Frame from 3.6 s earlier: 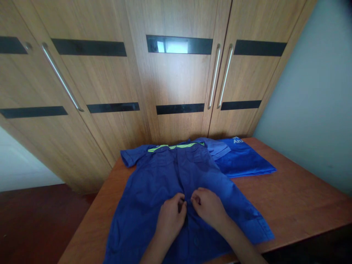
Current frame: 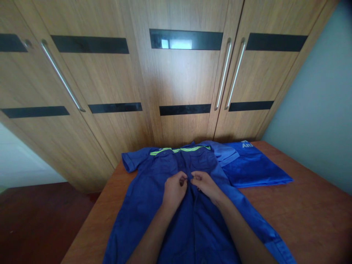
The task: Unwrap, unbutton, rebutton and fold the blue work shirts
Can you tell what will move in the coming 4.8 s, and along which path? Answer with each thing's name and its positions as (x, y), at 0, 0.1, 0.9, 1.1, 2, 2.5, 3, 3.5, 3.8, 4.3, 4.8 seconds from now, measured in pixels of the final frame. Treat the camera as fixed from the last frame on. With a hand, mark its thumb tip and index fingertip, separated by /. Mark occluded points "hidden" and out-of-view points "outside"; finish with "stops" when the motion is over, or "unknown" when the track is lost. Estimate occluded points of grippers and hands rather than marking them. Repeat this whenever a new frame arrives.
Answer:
left hand: (185, 182)/(189, 180) (185, 182)/(189, 181) (186, 177)/(185, 179) (185, 177)/(185, 178) (186, 181)/(188, 179) (185, 190)/(186, 194) (180, 164)/(185, 164) (181, 169)/(182, 168) (182, 163)/(183, 162) (183, 164)/(185, 164) (183, 166)/(187, 166)
right hand: (191, 181)/(192, 182) (190, 181)/(189, 180) (189, 181)/(187, 180) (188, 180)/(187, 179) (191, 176)/(193, 182) (188, 170)/(187, 170) (187, 170)/(185, 167) (190, 167)/(187, 166) (189, 166)/(187, 163) (188, 164)/(186, 163) (187, 170)/(185, 164)

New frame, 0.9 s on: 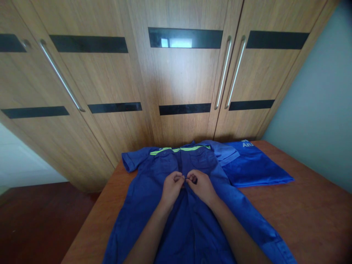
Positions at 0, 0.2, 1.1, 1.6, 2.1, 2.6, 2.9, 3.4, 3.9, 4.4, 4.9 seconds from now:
left hand: (186, 176)/(185, 178) (185, 177)/(185, 178) (186, 181)/(188, 179) (185, 189)/(186, 193) (180, 163)/(185, 163) (181, 168)/(182, 167) (182, 162)/(183, 162) (183, 163)/(185, 163) (183, 166)/(187, 166) (182, 161)/(184, 163) (183, 164)/(184, 164)
right hand: (188, 180)/(187, 180) (188, 180)/(187, 179) (191, 176)/(193, 182) (188, 169)/(187, 170) (187, 170)/(185, 167) (190, 167)/(187, 166) (189, 165)/(187, 163) (188, 164)/(186, 162) (187, 170)/(185, 164) (183, 171)/(181, 161) (188, 164)/(186, 165)

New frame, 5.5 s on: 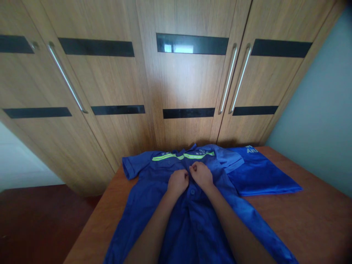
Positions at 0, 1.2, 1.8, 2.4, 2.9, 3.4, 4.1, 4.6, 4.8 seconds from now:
left hand: (187, 176)/(190, 178) (186, 157)/(187, 157) (187, 158)/(188, 157) (183, 155)/(183, 153) (187, 163)/(191, 162) (185, 159)/(188, 158) (185, 159)/(187, 159) (186, 157)/(185, 158) (187, 157)/(186, 158)
right hand: (191, 167)/(191, 168) (194, 158)/(191, 154) (192, 159)/(189, 155) (195, 159)/(191, 156) (193, 160)/(189, 156) (193, 161)/(189, 157) (187, 168)/(186, 156) (189, 161)/(186, 158) (190, 159)/(188, 158)

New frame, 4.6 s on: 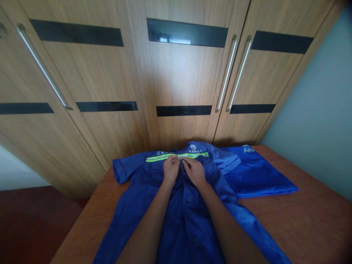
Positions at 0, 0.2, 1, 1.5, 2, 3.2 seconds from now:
blue work shirt with neon yellow stripe: (186, 202) (186, 202) (186, 205) (184, 210) stops
left hand: (181, 158)/(180, 159) (182, 157)/(181, 159) (169, 170)/(171, 164) (174, 175)/(175, 174) (181, 153)/(179, 156) (166, 157)/(168, 152)
right hand: (184, 162)/(181, 159) (185, 160)/(183, 159) (187, 169)/(189, 165) (180, 154)/(184, 152) (187, 162)/(183, 153) (196, 150)/(192, 145)

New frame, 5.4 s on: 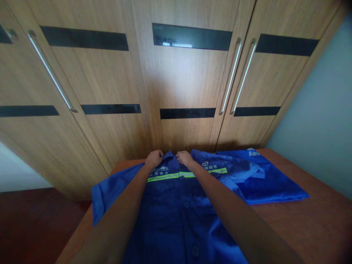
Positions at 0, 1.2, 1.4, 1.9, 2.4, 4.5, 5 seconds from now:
blue work shirt with neon yellow stripe: (188, 216) (188, 216) (188, 215) (187, 214) (186, 214) (193, 212) (194, 213)
left hand: (163, 159)/(164, 158) (172, 153)/(171, 153) (170, 150)/(169, 149) (171, 147)/(169, 144) (169, 146)/(171, 145) (125, 174)/(117, 178) (114, 171)/(116, 169)

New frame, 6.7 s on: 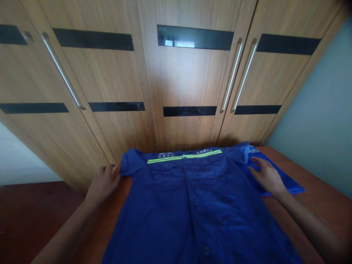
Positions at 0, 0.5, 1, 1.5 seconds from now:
right hand: (249, 166)/(251, 158) (281, 241)/(277, 238) (273, 222)/(267, 216) (259, 212)/(256, 208)

